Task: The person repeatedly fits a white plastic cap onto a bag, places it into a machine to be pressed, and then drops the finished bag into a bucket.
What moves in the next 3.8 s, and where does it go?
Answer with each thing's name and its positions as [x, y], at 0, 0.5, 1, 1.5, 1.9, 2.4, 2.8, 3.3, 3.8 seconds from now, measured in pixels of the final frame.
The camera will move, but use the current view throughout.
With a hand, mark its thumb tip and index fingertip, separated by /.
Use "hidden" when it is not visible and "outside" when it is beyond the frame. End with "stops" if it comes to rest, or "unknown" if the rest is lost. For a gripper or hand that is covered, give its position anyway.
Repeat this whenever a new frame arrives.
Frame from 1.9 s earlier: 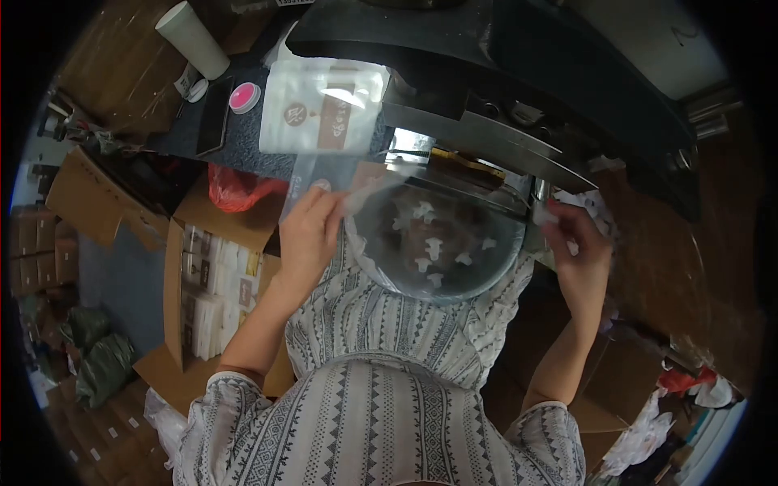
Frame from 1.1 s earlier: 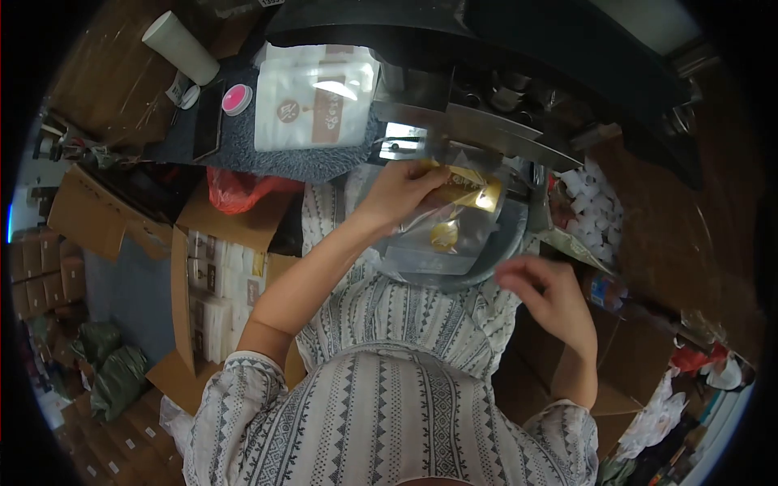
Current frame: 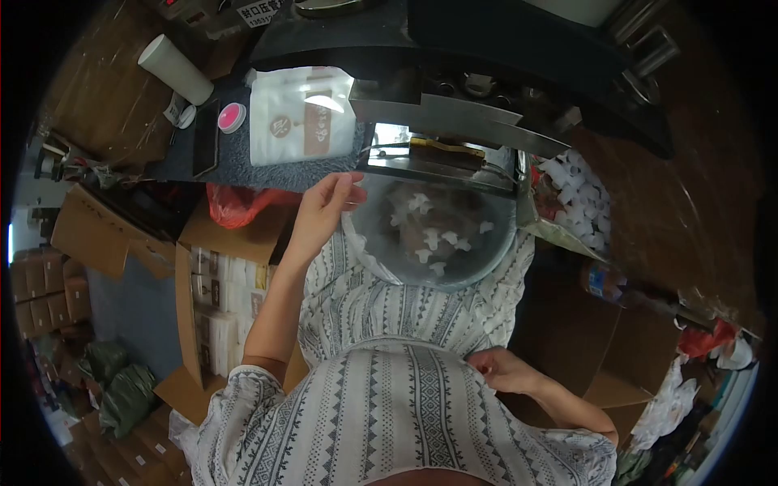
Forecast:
clear printed plastic bag: [303, 122] [303, 122] [302, 140] [352, 197] [425, 234] [439, 211] [439, 211] hidden hidden
clear printed plastic bag: hidden hidden hidden [301, 124] [301, 124] [301, 124] [308, 162] [354, 201] [437, 218]
white plastic spout cap: hidden hidden hidden [456, 198] [453, 180] hidden hidden hidden hidden
white plastic spout cap: hidden hidden hidden hidden hidden hidden [553, 193] [440, 189] hidden
left hand: [346, 176]/[360, 178] [343, 177]/[351, 173] [333, 187]/[323, 150] [352, 212]/[354, 201] [423, 225]/[421, 223] [367, 147]/[365, 146] [323, 193]/[316, 171] [347, 216]/[346, 207] [428, 181]/[432, 191]
right hand: [473, 383]/[465, 385] [510, 273]/[507, 267] [550, 179]/[550, 166] [470, 207]/[463, 189] [468, 199]/[469, 175] [560, 206]/[564, 200] [548, 197]/[552, 186] [429, 203]/[452, 177] [517, 195]/[530, 179]

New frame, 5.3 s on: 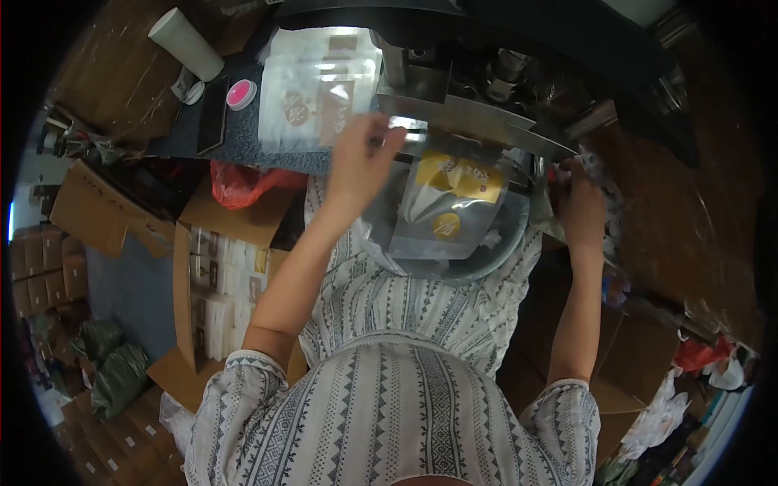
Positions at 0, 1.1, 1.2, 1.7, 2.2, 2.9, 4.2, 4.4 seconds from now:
clear printed plastic bag: [316, 109] [438, 211] [449, 200] [452, 200] hidden hidden hidden hidden
clear printed plastic bag: hidden [314, 98] [314, 98] [312, 135] [372, 192] [451, 199] hidden hidden
clear printed plastic bag: hidden hidden hidden hidden [315, 99] [313, 102] [453, 206] [453, 206]
clear printed plastic bag: hidden hidden hidden hidden hidden hidden [314, 101] [319, 148]
left hand: [405, 138]/[387, 122] [441, 193]/[440, 192] [454, 170]/[453, 179] [341, 169]/[334, 139] [357, 202]/[358, 193] [358, 138]/[335, 109] [374, 136]/[353, 110] [328, 175]/[321, 161]
right hand: [561, 176]/[564, 161] [495, 191]/[504, 159] [526, 193]/[535, 167] [570, 184]/[568, 174] [457, 204]/[450, 181] [561, 182]/[564, 168] [564, 178]/[566, 161] [544, 193]/[549, 174]

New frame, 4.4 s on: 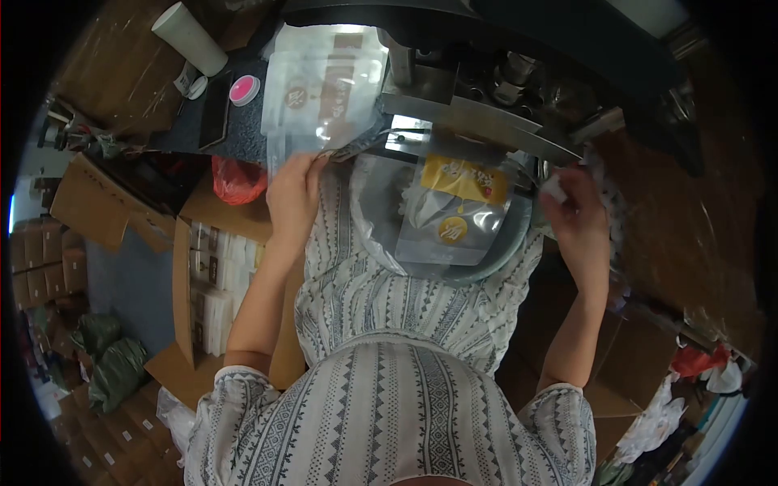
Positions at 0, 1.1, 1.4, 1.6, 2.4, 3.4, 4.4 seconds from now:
clear printed plastic bag: [322, 146] [458, 201] [458, 201] [458, 201] hidden hidden hidden
clear printed plastic bag: hidden [319, 99] [324, 121] [324, 132] [440, 224] [449, 202] hidden
clear printed plastic bag: hidden hidden hidden hidden [317, 97] [357, 183] [455, 203]
clear printed plastic bag: hidden hidden hidden hidden hidden [320, 86] [317, 133]
white plastic spout cap: [553, 188] hidden hidden [468, 139] hidden hidden hidden
left hand: [330, 173]/[323, 159] [369, 145]/[341, 107] [337, 167]/[341, 129] [333, 166]/[341, 134] [442, 205]/[437, 204] [356, 192]/[359, 182] [335, 161]/[331, 140]
right hand: [547, 197]/[553, 178] [563, 171]/[573, 147] [570, 164]/[571, 153] [565, 164]/[566, 161] [507, 193]/[510, 164] [473, 203]/[475, 179] [571, 198]/[574, 182]

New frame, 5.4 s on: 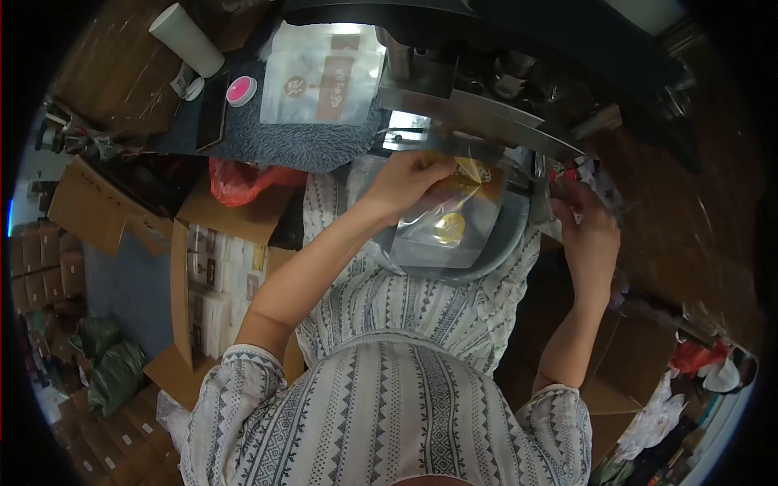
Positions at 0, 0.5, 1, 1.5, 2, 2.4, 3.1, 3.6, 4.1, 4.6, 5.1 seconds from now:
clear printed plastic bag: [317, 86] [317, 149] [430, 219] [452, 195] [452, 195] hidden hidden hidden hidden hidden hidden
clear printed plastic bag: hidden hidden [318, 88] [318, 88] [311, 122] [350, 176] [450, 211] [451, 201] hidden hidden hidden
clear printed plastic bag: hidden hidden hidden hidden hidden [311, 119] [311, 119] [333, 173] [433, 221] [454, 201] [454, 201]
clear printed plastic bag: hidden hidden hidden hidden hidden hidden hidden [316, 96] [316, 96] [317, 98] [343, 175]
white plastic spout cap: hidden [519, 191] [466, 165] [467, 150] [467, 139] hidden hidden hidden hidden hidden hidden
left hand: [454, 156]/[453, 171] [322, 177]/[322, 161] [429, 211]/[425, 215] [356, 82]/[351, 86] [333, 120]/[310, 91] [339, 193]/[342, 181] [441, 165]/[442, 177] [332, 186]/[334, 177] [435, 222]/[431, 213] [375, 122]/[351, 105] [340, 184]/[343, 175]
right hand: [552, 203]/[561, 181] [515, 200]/[516, 179] [475, 189]/[481, 159] [597, 235]/[607, 235] [560, 196]/[565, 189] [486, 196]/[496, 172] [559, 184]/[564, 165] [489, 199]/[486, 173] [487, 195]/[484, 170] [559, 189]/[561, 180] [511, 197]/[518, 177]

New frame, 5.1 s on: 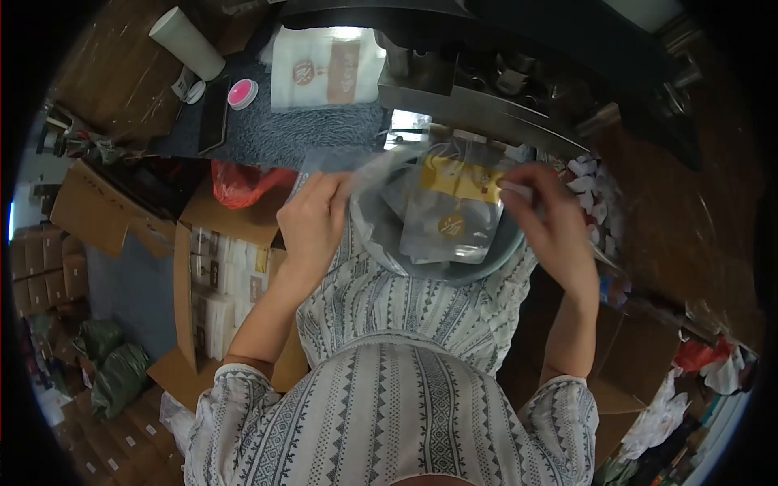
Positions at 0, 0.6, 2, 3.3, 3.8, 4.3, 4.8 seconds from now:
clear printed plastic bag: [344, 176] [450, 211] hidden hidden hidden hidden hidden
clear printed plastic bag: [325, 70] [325, 70] [335, 161] [449, 200] hidden hidden hidden
clear printed plastic bag: hidden hidden [318, 105] [315, 128] [329, 166] [442, 217] [451, 204]
white plastic spout cap: [515, 190] [474, 142] hidden hidden hidden hidden hidden
white plastic spout cap: hidden hidden hidden [541, 185] [446, 177] [468, 147] hidden
left hand: [341, 185]/[344, 176] [448, 192]/[447, 199] [327, 184]/[331, 168] [328, 174]/[324, 161] [326, 180]/[325, 171] [444, 192]/[438, 204] [336, 156]/[326, 135]
right hand: [512, 197]/[518, 176] [501, 193]/[510, 164] [567, 200]/[575, 189] [541, 199]/[544, 180] [457, 188]/[456, 165] [508, 188]/[511, 162] [566, 201]/[570, 185]

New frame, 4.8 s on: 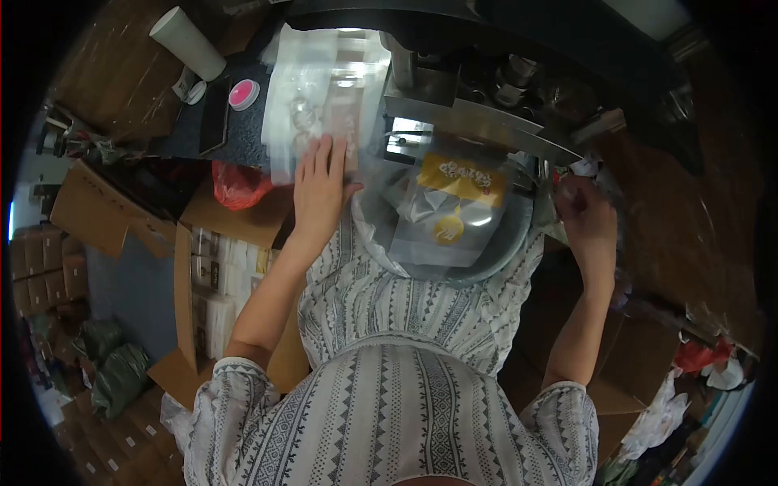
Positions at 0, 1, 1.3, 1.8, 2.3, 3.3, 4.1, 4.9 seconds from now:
clear printed plastic bag: [315, 139] [447, 219] [452, 212] [455, 203] hidden hidden hidden hidden
clear printed plastic bag: hidden [321, 114] [321, 114] [350, 179] [439, 224] [448, 209] hidden hidden
clear printed plastic bag: hidden hidden hidden [319, 105] [319, 105] [312, 141] [451, 212] [455, 201]
clear printed plastic bag: hidden hidden hidden hidden hidden hidden [309, 137] [335, 167]
white plastic spout cap: hidden hidden hidden [499, 193] [469, 156] hidden hidden hidden
white plastic spout cap: hidden hidden hidden hidden hidden [447, 175] [472, 142] hidden
left hand: [339, 158]/[328, 137] [446, 207]/[443, 210] [441, 175]/[437, 174] [348, 192]/[347, 186] [438, 202]/[434, 213] [328, 153]/[322, 144] [443, 192]/[440, 194] [328, 185]/[329, 175]
right hand: [568, 204]/[571, 188] [512, 195]/[519, 167] [574, 191]/[579, 185] [516, 202]/[514, 180] [503, 196]/[503, 167] [454, 193]/[452, 168] [533, 196]/[537, 167] [569, 193]/[567, 179]

